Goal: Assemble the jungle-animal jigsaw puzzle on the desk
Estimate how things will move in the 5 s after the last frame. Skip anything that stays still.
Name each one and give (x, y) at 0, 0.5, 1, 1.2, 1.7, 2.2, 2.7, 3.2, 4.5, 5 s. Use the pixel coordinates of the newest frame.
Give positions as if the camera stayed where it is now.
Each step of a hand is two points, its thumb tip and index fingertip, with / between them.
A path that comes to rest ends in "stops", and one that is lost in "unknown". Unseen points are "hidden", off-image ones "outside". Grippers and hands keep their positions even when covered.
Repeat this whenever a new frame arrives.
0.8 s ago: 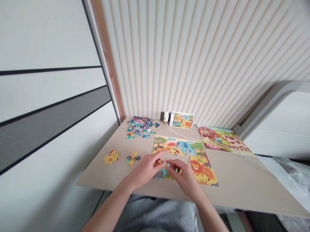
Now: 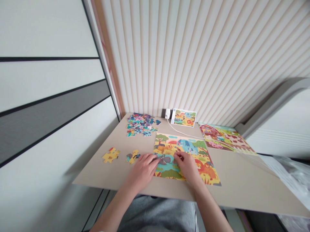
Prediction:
yellow puzzle piece with dark blue and teal patches: (133, 157) (133, 157) (133, 157) (133, 157) (133, 157) (133, 157) (134, 155) (137, 157) (139, 159) (139, 159)
yellow puzzle piece with red marking: (111, 155) (111, 155) (111, 155) (111, 155) (111, 155) (111, 155) (111, 155) (111, 155) (173, 176) (176, 178)
left hand: (156, 164)/(162, 161) (156, 167)/(164, 162) (156, 167)/(164, 162) (156, 167)/(165, 162) (157, 168)/(166, 161) (155, 166)/(162, 160) (130, 160)/(132, 149) (135, 158)/(135, 150) (164, 180)/(174, 166) (167, 183)/(180, 170)
right hand: (176, 155)/(174, 159) (176, 156)/(173, 158) (175, 158)/(171, 159) (173, 160)/(170, 162) (181, 160)/(176, 159) (221, 169)/(219, 169) (215, 169)/(215, 168) (215, 169)/(214, 168) (185, 175)/(180, 171) (185, 174)/(180, 169)

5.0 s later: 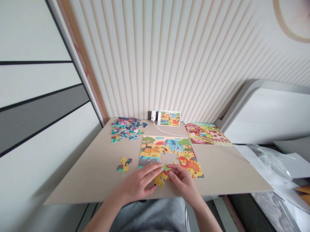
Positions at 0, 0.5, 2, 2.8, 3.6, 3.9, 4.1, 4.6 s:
yellow puzzle piece with dark blue and teal patches: (124, 164) (124, 164) (124, 164) (124, 164) (124, 166) (125, 163) (152, 162) (164, 154)
yellow puzzle piece with red marking: (161, 177) (176, 158) stops
left hand: (154, 184)/(165, 169) (157, 174)/(165, 166) (161, 180)/(168, 175) (156, 177)/(163, 171) (126, 171)/(126, 156) (127, 163)/(128, 159) (152, 162)/(153, 159) (164, 157)/(166, 151)
right hand: (170, 172)/(166, 168) (181, 160)/(179, 159) (181, 164)/(175, 164) (180, 165)/(176, 157) (199, 161)/(197, 159) stops

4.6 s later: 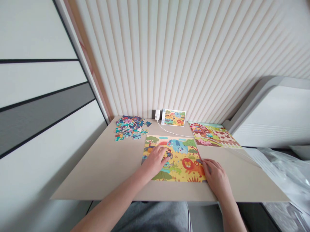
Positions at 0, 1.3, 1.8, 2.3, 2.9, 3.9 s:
jungle-animal jigsaw puzzle: (172, 157) (172, 157) (172, 157) (170, 159) (176, 170) (194, 170)
left hand: (168, 158)/(169, 152) (167, 170)/(172, 164) (168, 172)/(173, 163) (143, 167)/(146, 155) (147, 174)/(150, 167) (165, 178)/(169, 168)
right hand: (204, 164)/(201, 163) (204, 164)/(201, 163) (200, 166)/(197, 159) (199, 169)/(194, 161) (208, 182)/(203, 171) (225, 181)/(220, 171)

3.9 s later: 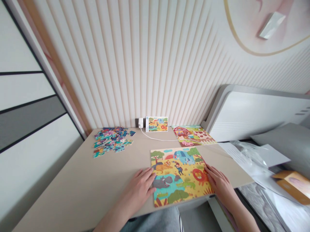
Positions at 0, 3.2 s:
jungle-animal jigsaw puzzle: (181, 172) (208, 167)
left hand: (155, 187)/(158, 175) (190, 184)/(191, 174)
right hand: (209, 176)/(204, 168) (230, 178)/(231, 171)

